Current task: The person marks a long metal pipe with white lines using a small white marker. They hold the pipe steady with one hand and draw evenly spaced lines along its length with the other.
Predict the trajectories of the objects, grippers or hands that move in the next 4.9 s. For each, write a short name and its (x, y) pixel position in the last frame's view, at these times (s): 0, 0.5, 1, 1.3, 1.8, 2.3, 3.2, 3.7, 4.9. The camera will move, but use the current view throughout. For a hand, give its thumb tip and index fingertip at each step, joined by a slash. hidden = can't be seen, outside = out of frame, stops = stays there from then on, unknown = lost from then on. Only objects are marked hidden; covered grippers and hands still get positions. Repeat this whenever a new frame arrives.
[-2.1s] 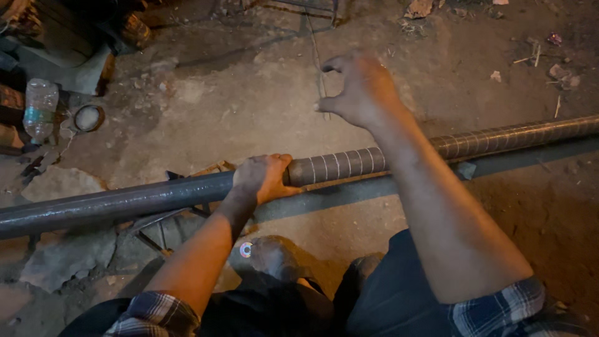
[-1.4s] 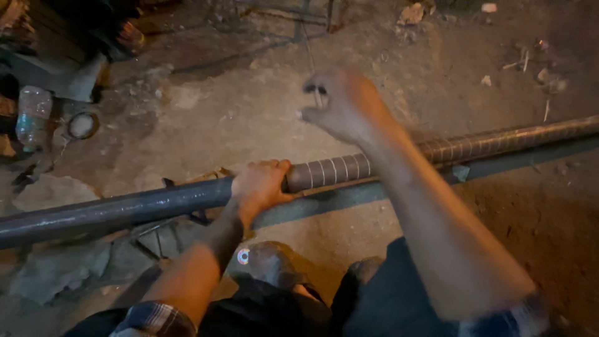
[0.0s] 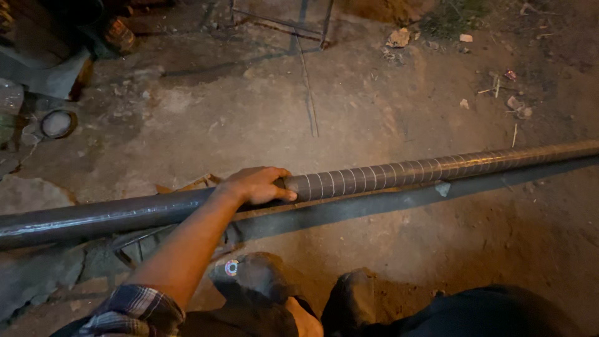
left hand: (294, 200)/(290, 179) (297, 183)/(290, 184) (286, 183)/(301, 179) (285, 182)/(307, 177) (304, 214)/(295, 177) (299, 211)/(294, 178) (294, 212)/(292, 178) (285, 205)/(291, 176) (306, 193)/(300, 176)
right hand: outside/(440, 336) (361, 191)/(368, 181) (333, 158)/(334, 147) (335, 154)/(334, 140) (334, 160)/(334, 145) (333, 165)/(329, 147) (333, 167)/(329, 148) (348, 159)/(339, 159) (341, 157)/(328, 156)

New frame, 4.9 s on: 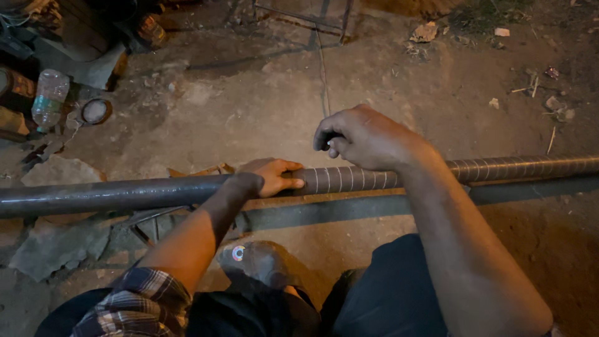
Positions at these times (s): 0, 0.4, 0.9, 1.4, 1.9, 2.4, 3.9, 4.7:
left hand: (303, 184)/(301, 167) (302, 185)/(299, 171) (302, 181)/(295, 172) (302, 184)/(295, 173) (285, 202)/(292, 170) (298, 206)/(296, 169) (291, 193)/(295, 175) (294, 202)/(293, 180)
right hand: (330, 147)/(319, 146) (333, 149)/(320, 149) (334, 149)/(322, 149) (331, 151)/(321, 150) (326, 143)/(320, 134) (329, 147)/(328, 140) (324, 202)/(326, 181) (320, 205)/(320, 182)

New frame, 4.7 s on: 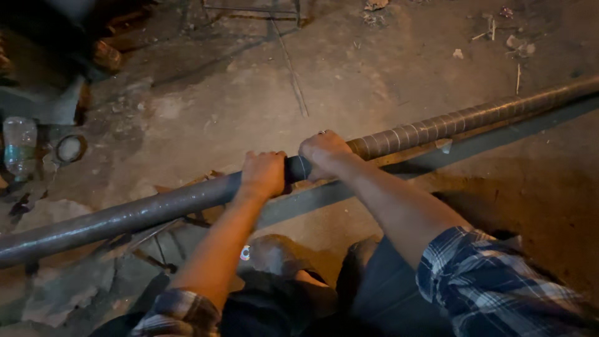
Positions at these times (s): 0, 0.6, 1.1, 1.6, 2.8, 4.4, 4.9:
left hand: (288, 186)/(282, 166) (282, 187)/(282, 158) (279, 184)/(283, 158) (276, 184)/(282, 158) (286, 187)/(279, 165) (295, 179)/(284, 157) (295, 178)/(284, 153)
right hand: (313, 182)/(308, 161) (311, 184)/(307, 163) (312, 183)/(308, 162) (313, 183)/(309, 159) (312, 163)/(296, 117) unknown

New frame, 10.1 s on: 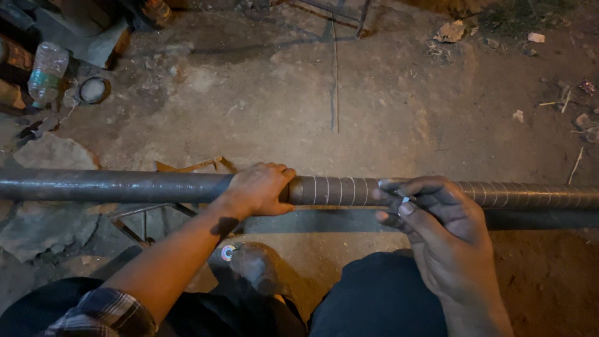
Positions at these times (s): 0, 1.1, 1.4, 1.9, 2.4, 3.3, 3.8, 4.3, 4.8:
long metal pipe with white lines: (304, 190) (305, 190) (303, 190) (303, 194) (294, 197) (246, 210) (266, 198) stops
small white marker: (405, 200) (414, 200) (420, 198) (418, 196) (344, 181) (313, 194) (299, 200) (279, 189) (281, 191)
left hand: (292, 210)/(290, 178) (290, 212)/(289, 179) (271, 211)/(278, 185) (273, 204)/(283, 178) (242, 218)/(248, 184) (221, 232)/(225, 195) (237, 193)/(241, 181) (237, 204)/(243, 184) (239, 195)/(247, 181)
right hand: (406, 205)/(402, 191) (416, 207)/(413, 188) (417, 207)/(414, 189) (418, 205)/(413, 190) (344, 191)/(343, 176) (271, 209)/(279, 204) (296, 198)/(295, 188) (278, 184)/(276, 181) (280, 189)/(279, 184)

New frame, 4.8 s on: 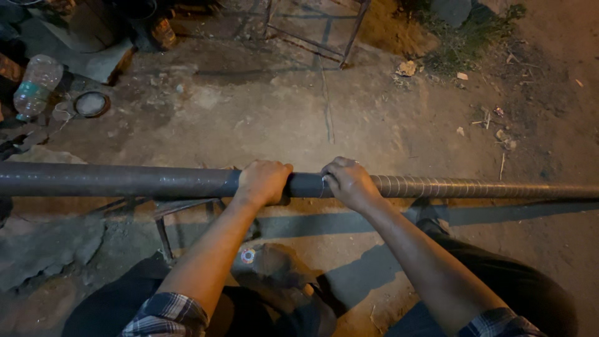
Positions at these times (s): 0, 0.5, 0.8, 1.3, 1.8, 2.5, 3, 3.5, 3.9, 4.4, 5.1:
long metal pipe with white lines: (309, 184) (309, 185) (309, 184) (309, 184) (313, 186) (315, 187) (315, 187) (316, 187) (316, 188) (320, 190) (321, 192)
left hand: (281, 187)/(286, 175) (283, 189)/(287, 175) (288, 199)/(289, 178) (286, 197)/(288, 180) (294, 195)/(296, 176) (296, 185)/(301, 173) (297, 206)/(301, 183) (295, 201)/(298, 181) (295, 197)/(299, 182) (298, 209)/(303, 183) (302, 204)/(306, 183)
right hand: (324, 176)/(322, 172) (321, 175)/(317, 169) (317, 173)/(316, 166) (323, 174)/(322, 168) (326, 176)/(326, 169) (324, 169)/(323, 158) (330, 176)/(326, 164) (328, 171)/(324, 159) (329, 173)/(325, 159) stops

